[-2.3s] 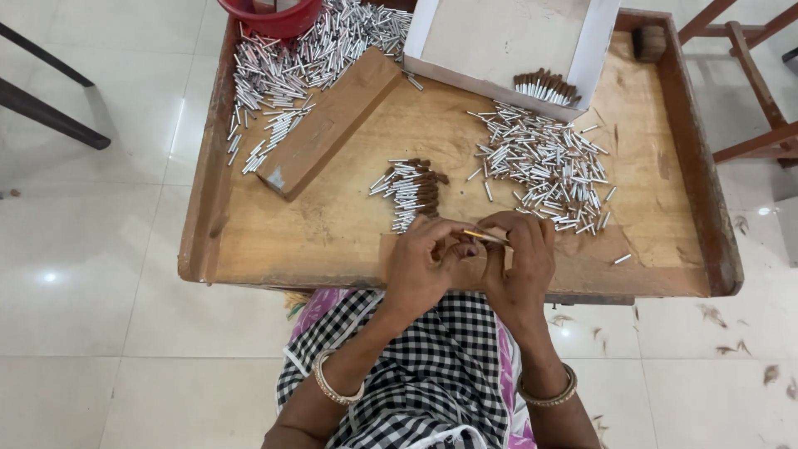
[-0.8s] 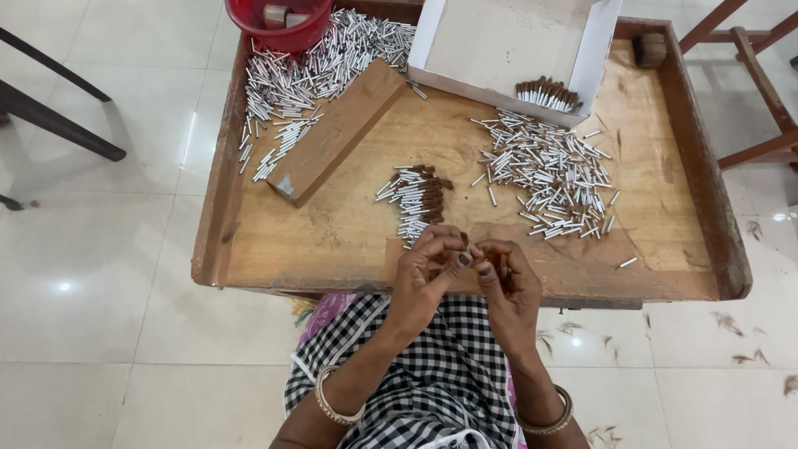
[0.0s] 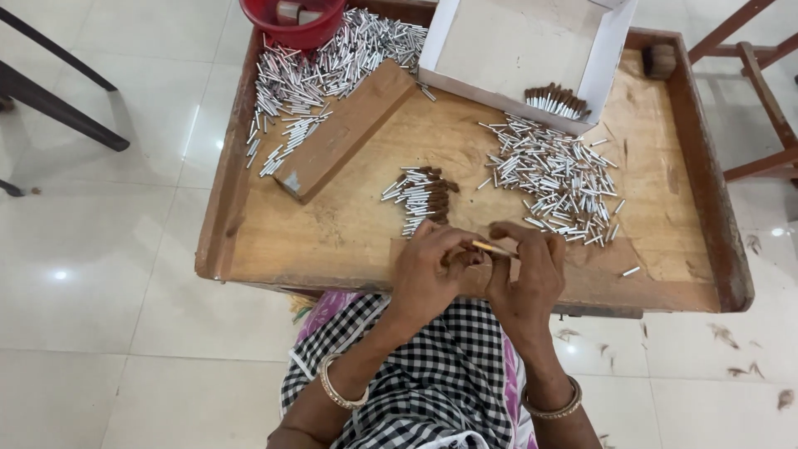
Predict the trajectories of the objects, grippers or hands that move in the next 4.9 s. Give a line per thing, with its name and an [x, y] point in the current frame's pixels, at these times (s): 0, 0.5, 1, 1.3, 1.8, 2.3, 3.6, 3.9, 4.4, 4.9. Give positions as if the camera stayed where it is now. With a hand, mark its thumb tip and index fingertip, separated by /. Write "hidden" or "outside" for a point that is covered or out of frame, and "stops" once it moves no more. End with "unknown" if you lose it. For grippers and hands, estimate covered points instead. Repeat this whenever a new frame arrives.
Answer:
thin yellow-brown stick: [496, 249] [498, 260] [532, 278] [553, 290] [558, 254] [561, 225] [500, 257] [494, 259] [560, 289] [501, 299]
silver ferrule with brown bristles: [475, 247] [455, 243] [478, 247] [491, 270] [478, 254] hidden hidden hidden hidden hidden
silver ferrule with brown bristles: hidden hidden hidden hidden hidden hidden [461, 238] [467, 244] [491, 272] [473, 261]
left hand: [461, 258]/[477, 240] [468, 249]/[467, 246] [470, 256]/[473, 242] [482, 278]/[489, 264] [478, 266]/[486, 265] [418, 244]/[436, 222] [471, 241]/[467, 237] [475, 248]/[473, 242] [482, 280]/[492, 270] [478, 272]/[484, 270]
right hand: [499, 247]/[497, 229] [515, 266]/[505, 256] [508, 260]/[504, 252] [504, 263]/[501, 261] [484, 271]/[485, 267] [570, 244]/[567, 223] [518, 262]/[509, 254] [500, 260]/[496, 254] [501, 265]/[497, 265] [476, 273]/[488, 276]

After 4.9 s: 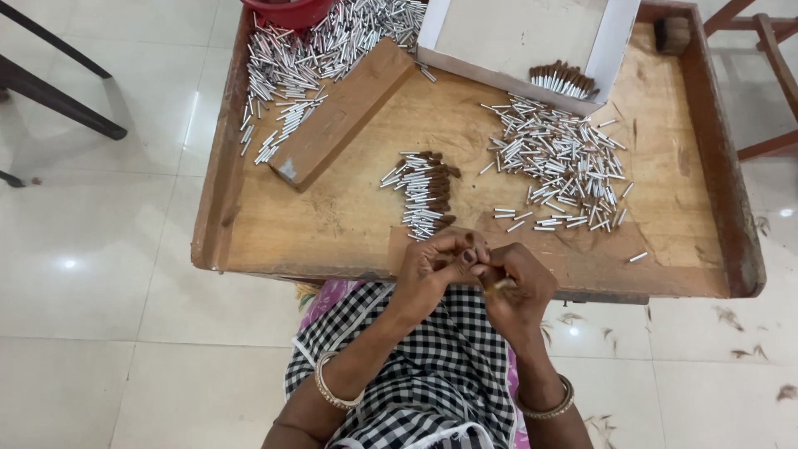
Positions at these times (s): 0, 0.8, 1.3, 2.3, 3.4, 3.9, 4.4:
thin yellow-brown stick: [501, 286] [506, 237] [494, 251] hidden [531, 233] [504, 245] [561, 266]
silver ferrule with brown bristles: hidden [466, 237] [462, 237] [481, 249] hidden hidden hidden
silver ferrule with brown bristles: hidden hidden hidden hidden [492, 237] [464, 230] [494, 254]
left hand: [478, 258]/[484, 256] [476, 247]/[481, 242] [473, 242]/[471, 233] [480, 257]/[488, 257] [482, 231]/[487, 225] [476, 236]/[476, 228] [489, 262]/[496, 250]
right hand: [476, 259]/[488, 262] [515, 244]/[512, 234] [506, 255]/[500, 248] [481, 263]/[485, 263] [511, 236]/[518, 216] [523, 252]/[511, 241] [506, 249]/[507, 246]

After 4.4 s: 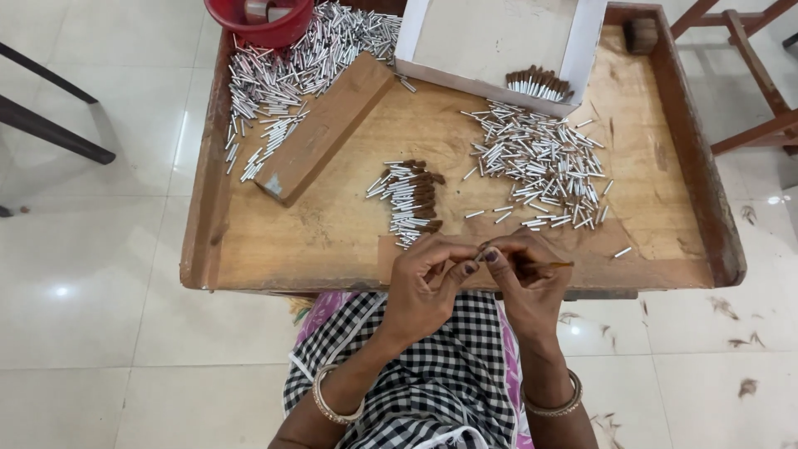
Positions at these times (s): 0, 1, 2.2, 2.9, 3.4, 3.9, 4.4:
thin yellow-brown stick: [544, 264] [477, 203] hidden [468, 290] [506, 230] [490, 252] [482, 260]
silver ferrule with brown bristles: [474, 213] [469, 221] [467, 258] [457, 250] hidden hidden hidden
silver ferrule with brown bristles: [503, 217] [503, 217] [503, 217] [503, 217] [482, 236] [446, 235] [461, 239]
left hand: [474, 265]/[479, 252] [447, 236]/[441, 215] [464, 261]/[469, 249] [466, 268]/[470, 266] [478, 250]/[468, 222] [460, 241]/[458, 233] [454, 246]/[459, 231]
right hand: [490, 250]/[491, 247] [488, 220]/[481, 216] [480, 252]/[479, 245] [470, 267]/[470, 267] [488, 232]/[487, 227] [513, 262]/[500, 251] [494, 252]/[494, 241]

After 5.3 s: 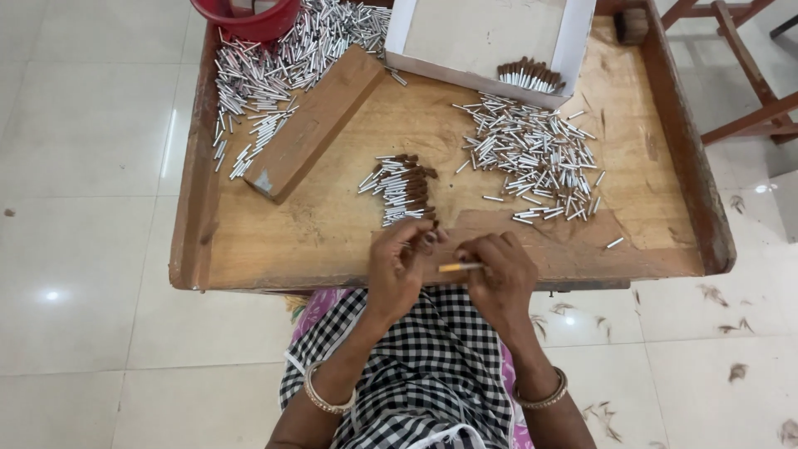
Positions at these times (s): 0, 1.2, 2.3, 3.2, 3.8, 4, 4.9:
thin yellow-brown stick: [463, 266] [486, 241] [479, 253] [479, 250] [468, 251] hidden hidden
silver ferrule with brown bristles: hidden hidden hidden [436, 234] [431, 234] [466, 245] [461, 253]
left hand: [438, 244]/[448, 243] [455, 234]/[456, 226] [439, 238]/[447, 230] [449, 243]/[447, 235] [446, 243]/[450, 235] [460, 256]/[464, 241] [461, 264]/[471, 260]
right hand: [468, 252]/[464, 251] [504, 247]/[492, 238] [470, 247]/[466, 244] [501, 257]/[488, 248] [483, 256]/[474, 248] [493, 252]/[488, 238] [467, 265]/[474, 269]

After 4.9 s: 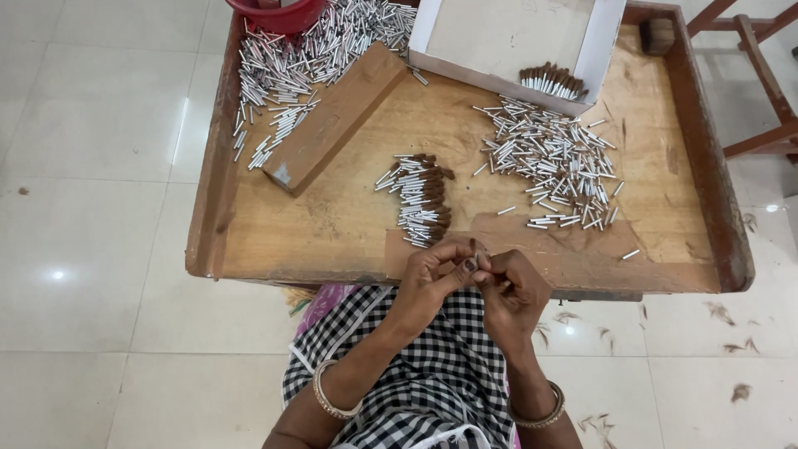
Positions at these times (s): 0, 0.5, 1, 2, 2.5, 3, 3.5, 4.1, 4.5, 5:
thin yellow-brown stick: hidden [540, 261] [535, 242] [492, 215] [496, 250] [488, 244] [542, 259] [523, 234] [508, 199] [509, 234]
silver ferrule with brown bristles: [506, 210] [506, 210] [506, 210] [485, 223] [451, 231] [455, 227] [484, 252] hidden hidden hidden
left hand: [474, 264]/[484, 261] [475, 267]/[479, 256] [471, 262]/[478, 250] [436, 225]/[441, 203] [461, 239]/[459, 231] [456, 231]/[459, 225] [476, 261]/[483, 250] [428, 228]/[437, 213] [481, 243]/[485, 225] [469, 232]/[470, 228]
right hand: [479, 265]/[486, 271] [492, 256]/[490, 250] [517, 243]/[495, 231] [505, 220]/[501, 209] [513, 255]/[504, 246] [498, 248]/[490, 241] [496, 248]/[490, 246] [538, 248]/[533, 231] [527, 222]/[524, 209] [514, 245]/[511, 230]

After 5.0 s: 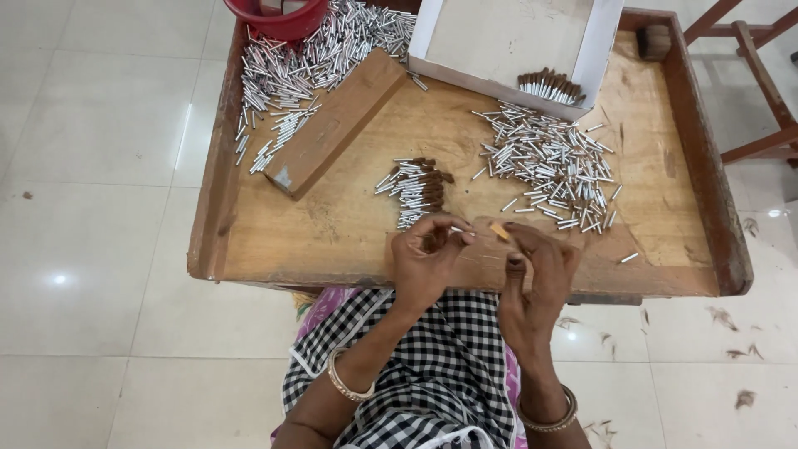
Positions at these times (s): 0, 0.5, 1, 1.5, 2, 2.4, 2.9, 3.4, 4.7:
thin yellow-brown stick: [507, 237] [497, 254] [495, 255] [488, 260] [538, 265] [550, 276] hidden hidden [496, 233]
silver ferrule with brown bristles: [461, 232] [456, 236] [446, 235] [453, 244] [474, 260] [475, 260] [464, 250] [469, 241] hidden
left hand: [468, 235]/[469, 231] [468, 240]/[466, 236] [457, 241]/[456, 236] [469, 245]/[464, 243] [468, 264]/[476, 255] [445, 265]/[466, 255] [463, 253]/[472, 250] [458, 250]/[465, 239] [468, 231]/[469, 226]
right hand: [512, 248]/[509, 233] [515, 258]/[504, 252] [516, 263]/[502, 252] [498, 263]/[490, 253] [482, 252]/[482, 250] [485, 260]/[483, 265] [467, 260]/[473, 255] [496, 247]/[491, 241] [494, 246]/[503, 222]

